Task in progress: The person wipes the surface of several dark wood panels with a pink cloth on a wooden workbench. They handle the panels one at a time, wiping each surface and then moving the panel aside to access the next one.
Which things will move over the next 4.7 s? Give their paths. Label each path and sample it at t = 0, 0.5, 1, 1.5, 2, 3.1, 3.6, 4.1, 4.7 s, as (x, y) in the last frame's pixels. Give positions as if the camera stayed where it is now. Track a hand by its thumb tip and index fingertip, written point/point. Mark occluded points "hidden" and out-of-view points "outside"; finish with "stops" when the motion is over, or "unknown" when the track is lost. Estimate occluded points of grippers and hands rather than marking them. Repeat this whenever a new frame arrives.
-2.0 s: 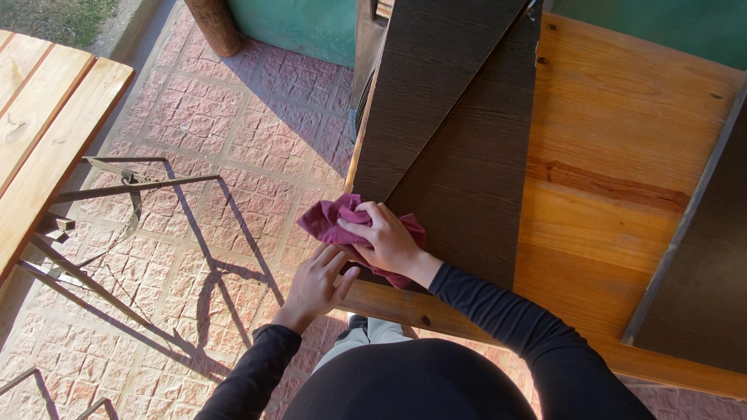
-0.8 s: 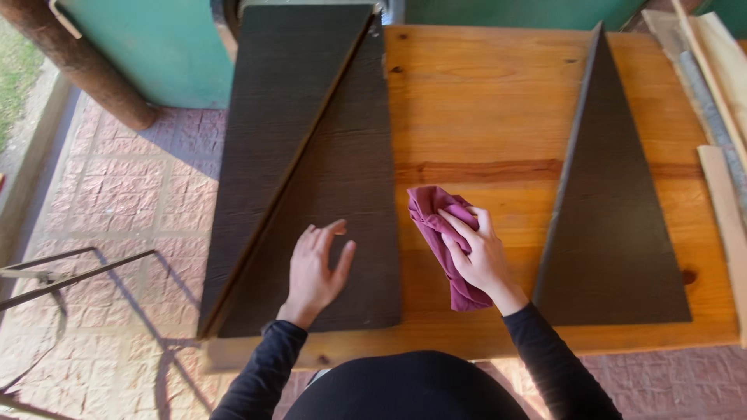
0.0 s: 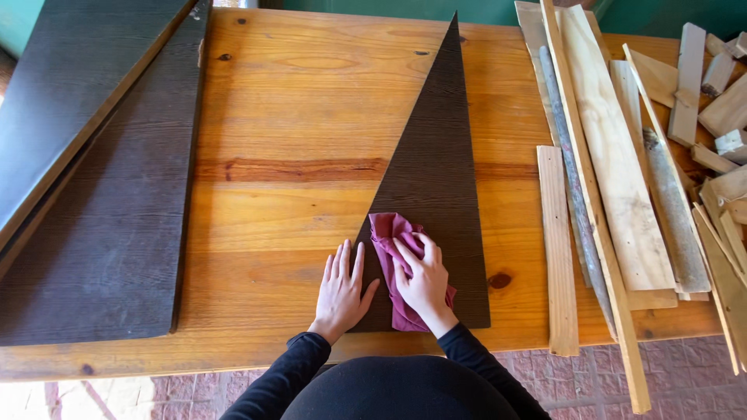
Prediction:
pink cloth: (403, 266) (408, 266) (571, 274) (564, 278) (582, 278) hidden hidden hidden hidden
dark triangular wood panel: (70, 82) (70, 82) (70, 82) (70, 82) (70, 82) (81, 105) (88, 103) (74, 120) (113, 93)
left hand: (380, 280)/(362, 244) (381, 281)/(364, 243) (421, 273)/(397, 239) (459, 275)/(455, 248) (464, 278)/(454, 245) (12, 174)/outside (21, 147)/(34, 181) (6, 145)/(30, 181) (40, 156)/(56, 188)
right hand: (397, 258)/(395, 240) (400, 260)/(397, 237) (567, 265)/(572, 242) (550, 267)/(552, 246) (546, 264)/(562, 238) (109, 214)/(118, 195) (79, 170)/(106, 179) (33, 77)/(100, 110) (140, 73)/(168, 80)

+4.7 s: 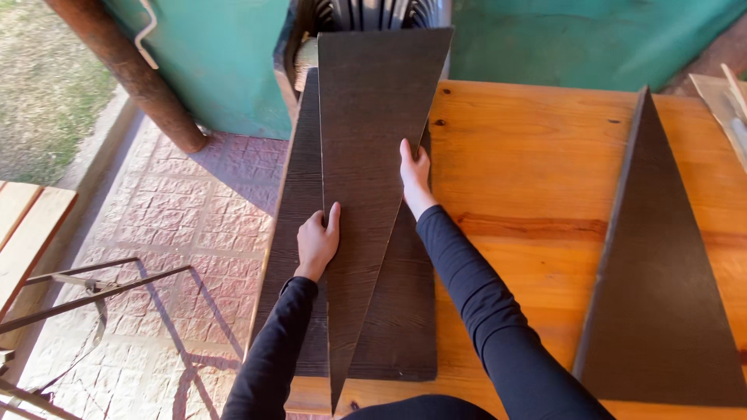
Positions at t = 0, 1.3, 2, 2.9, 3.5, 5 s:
dark triangular wood panel: (368, 152) (561, 190) (580, 183) (597, 183) (591, 181) (591, 181)
left hand: (339, 205)/(330, 231) (564, 228)/(537, 246) (579, 225)/(546, 241) (573, 229)/(548, 249) (645, 293)/(620, 260) (679, 357)/(660, 312)
right hand: (400, 137)/(406, 142) (596, 177)/(589, 184) (621, 193)/(638, 181) (655, 219)/(689, 209) (662, 286)/(677, 257) outside

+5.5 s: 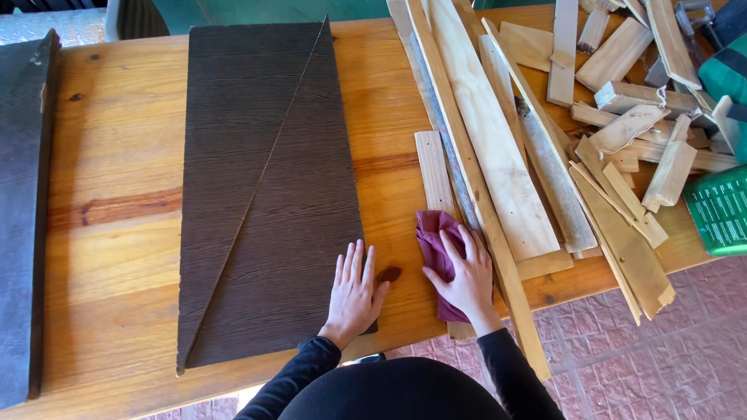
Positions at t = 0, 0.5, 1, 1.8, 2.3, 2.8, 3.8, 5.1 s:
pink cloth: (445, 261) (448, 264) (329, 274) (50, 289) outside (17, 161) (58, 69) (17, 119)
left hand: (388, 283)/(373, 248) (382, 283)/(374, 253) (277, 267)/(270, 238) (13, 292)/outside outside (17, 215)/outside (13, 179)/(2, 151) outside
right hand: (423, 269)/(440, 232) (444, 257)/(435, 237) (326, 265)/(310, 245) (47, 279)/(14, 256) outside (11, 153)/outside (51, 66)/(45, 52) (16, 120)/outside

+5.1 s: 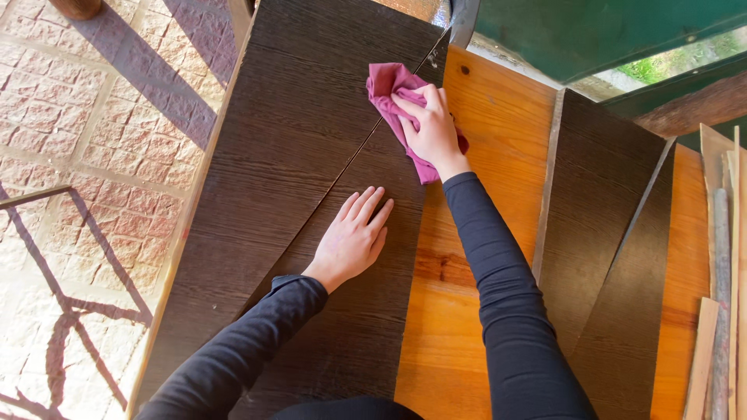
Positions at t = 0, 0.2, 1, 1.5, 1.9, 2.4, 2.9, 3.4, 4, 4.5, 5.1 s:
pink cloth: (406, 117) (397, 137) (386, 182) (406, 136) (385, 195) (390, 160) (379, 177) (346, 247) (348, 271) (351, 271) (361, 314)
left hand: (384, 229)/(392, 203) (374, 245)/(382, 218) (361, 282)/(369, 256) (361, 286)/(369, 258) (361, 288)/(370, 258) (361, 302)/(367, 266) (350, 331)/(355, 290) (346, 340)/(350, 301) (332, 381)/(334, 341) (325, 394)/(326, 354) (304, 413)/(303, 374)
right hand: (401, 115)/(392, 96) (390, 136)/(380, 122) (379, 178)/(365, 164) (397, 132)/(390, 116) (376, 191)/(363, 177) (378, 156)/(367, 143) (369, 177)/(358, 160) (338, 248)/(323, 237) (338, 267)/(324, 255) (341, 268)/(330, 255) (351, 309)/(341, 291)

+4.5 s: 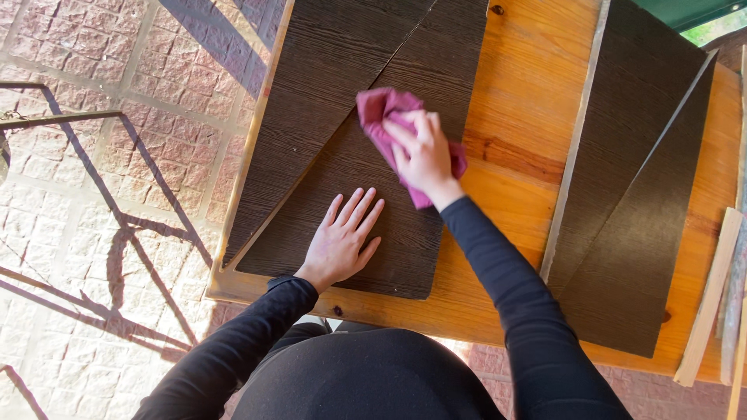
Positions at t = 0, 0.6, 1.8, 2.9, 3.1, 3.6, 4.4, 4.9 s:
pink cloth: (403, 140) (412, 175) (395, 134) (315, 238) (334, 205) (324, 221) (376, 214) (629, 254)
left hand: (380, 238)/(383, 201) (362, 251)/(363, 214) (358, 250)/(352, 229) (320, 282)/(326, 272) (314, 288)/(323, 275) (299, 290)/(306, 284) (317, 277)/(329, 269) (496, 283)/(500, 275)
right hand: (393, 138)/(385, 123) (402, 171)/(396, 151) (389, 127)/(383, 109) (318, 240)/(301, 229) (336, 202)/(319, 187) (323, 219)/(307, 209) (365, 207)/(355, 192) (578, 229)/(589, 210)

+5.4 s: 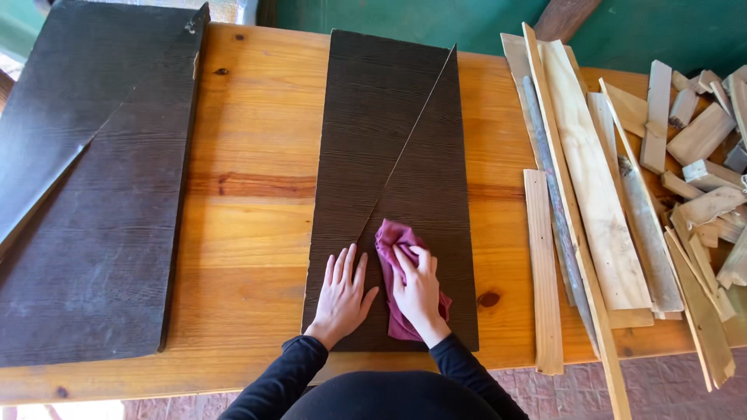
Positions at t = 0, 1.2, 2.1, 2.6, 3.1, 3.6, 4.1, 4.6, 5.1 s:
pink cloth: (405, 278) (538, 283) (538, 295) (541, 294) (553, 294) stops
dark triangular wood panel with chipped tip: (107, 247) (107, 247) (107, 247) (107, 247) (107, 247) (107, 247) (107, 247) (127, 240) (193, 233)
left hand: (378, 286)/(365, 255) (442, 296)/(428, 260) (474, 293)/(470, 265) (473, 294)/(467, 267) (347, 267)/(333, 238) (82, 274)/(45, 251) (86, 253)/(42, 233) (100, 248)/(40, 229) (168, 244)/(119, 218)
right hand: (396, 267)/(394, 247) (541, 273)/(545, 252) (540, 283)/(540, 262) (540, 284)/(543, 264) (412, 252)/(407, 230) (178, 279)/(181, 248) (92, 381)/(86, 297) (120, 362)/(104, 301) (181, 352)/(176, 298)

